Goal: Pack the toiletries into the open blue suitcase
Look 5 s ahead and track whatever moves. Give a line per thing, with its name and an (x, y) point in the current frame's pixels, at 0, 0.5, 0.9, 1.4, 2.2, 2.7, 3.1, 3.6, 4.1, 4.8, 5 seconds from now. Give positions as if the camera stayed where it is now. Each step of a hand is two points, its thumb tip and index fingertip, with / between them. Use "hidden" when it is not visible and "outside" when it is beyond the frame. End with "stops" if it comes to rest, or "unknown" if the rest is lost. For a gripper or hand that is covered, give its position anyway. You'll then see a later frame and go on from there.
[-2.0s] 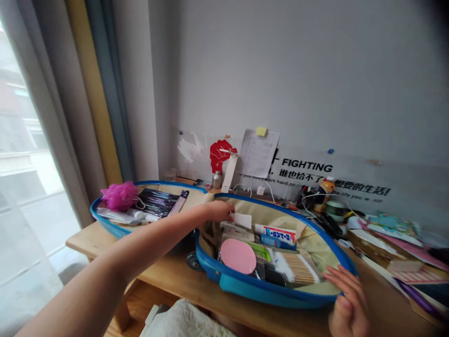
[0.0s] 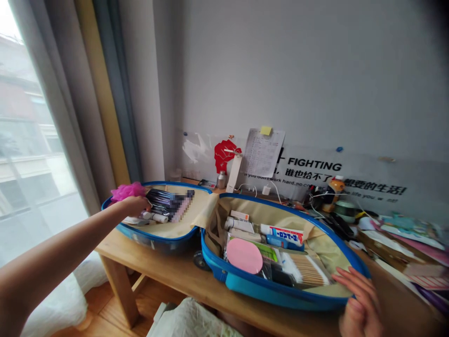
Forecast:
small white tube: (170, 200) (194, 185) (240, 213) (243, 218) stops
small white bottle: (160, 218) (160, 218) (160, 218) (160, 218) (160, 218) (160, 218) (161, 216) (230, 197) (241, 209) (241, 214) (240, 214)

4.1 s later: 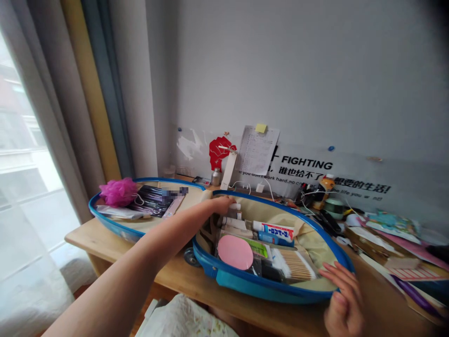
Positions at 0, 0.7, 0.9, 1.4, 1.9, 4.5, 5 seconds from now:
pink bath pouf: (119, 192) (119, 192) (119, 192) (119, 192) hidden (292, 231) (292, 231)
flat white packet: (119, 213) (119, 213) (119, 213) (119, 213) (119, 213) (118, 214) (145, 195)
left hand: (232, 212)/(234, 205) (237, 211)/(237, 206) (232, 193)/(230, 191) (157, 185)/(153, 184) unknown

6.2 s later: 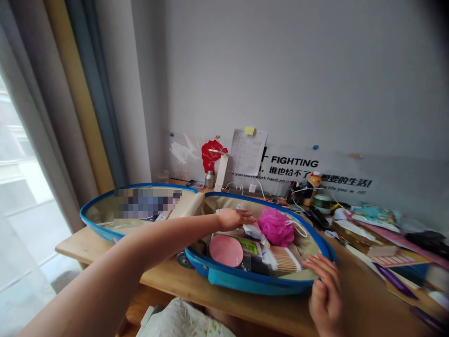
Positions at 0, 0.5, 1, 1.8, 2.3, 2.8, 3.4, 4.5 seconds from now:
toothbrush multipack: (149, 204) (149, 204) (149, 204) (155, 199) (209, 213) (230, 231) (225, 232) (225, 231)

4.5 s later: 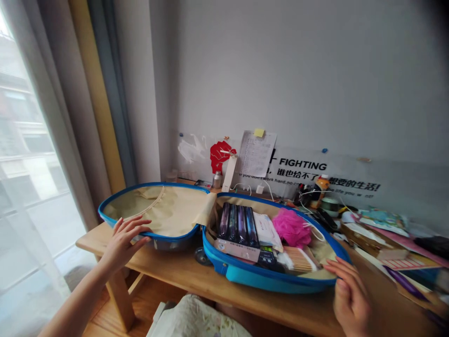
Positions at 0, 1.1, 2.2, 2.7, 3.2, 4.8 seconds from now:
flat white packet: (266, 230) (266, 230) (266, 230) (266, 230) (266, 230) (318, 242)
toothbrush multipack: (238, 231) (238, 231) (308, 224) (208, 202) (199, 212) (197, 212)
open blue suitcase: (214, 228) (257, 238) (267, 237) stops
left hand: (149, 236)/(149, 233) (201, 249)/(202, 246) (176, 241)/(182, 226) (177, 241)/(181, 224) (177, 241)/(182, 224) (177, 238)/(185, 226)
right hand: (338, 281)/(323, 268) (305, 241)/(311, 248) (322, 212)/(326, 213) (218, 189)/(213, 187) (202, 206)/(203, 199) (298, 230)/(303, 229)

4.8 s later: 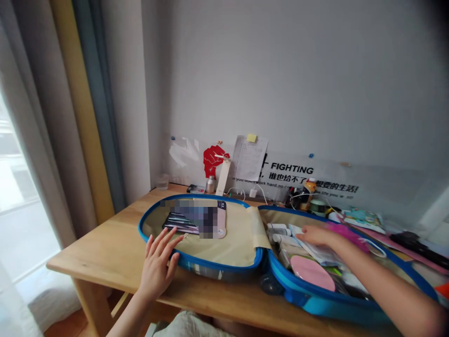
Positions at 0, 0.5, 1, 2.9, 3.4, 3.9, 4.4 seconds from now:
pink bath pouf: (347, 236) (347, 236) (347, 236) (347, 236) (338, 236) (215, 178) (157, 212)
flat white packet: (316, 245) (310, 242) (294, 207) (183, 237) stops
left hand: (174, 251)/(182, 237) (174, 250)/(182, 236) (175, 250)/(182, 233) (175, 250)/(173, 228) stops
right hand: (294, 233)/(298, 232) (301, 237)/(305, 234) (292, 206)/(294, 197) (279, 203)/(282, 199) (314, 213)/(315, 206) (226, 166)/(225, 165) (160, 206)/(162, 203)

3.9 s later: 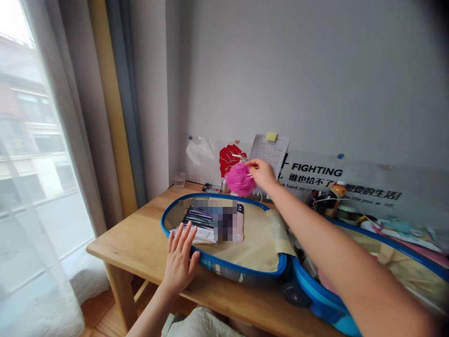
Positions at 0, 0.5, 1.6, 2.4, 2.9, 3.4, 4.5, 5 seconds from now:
pink bath pouf: (241, 180) (180, 210) (185, 211) stops
toothpaste tube: (355, 257) (355, 257) (355, 257) (355, 257) (355, 257) (340, 213) (212, 234) (212, 233)
right hand: (246, 166)/(244, 166) (180, 204)/(182, 201) (243, 197)/(234, 193) (341, 250)/(342, 246) (344, 244)/(349, 245) (340, 212)/(335, 212) (216, 235)/(218, 229) (216, 235)/(218, 228)

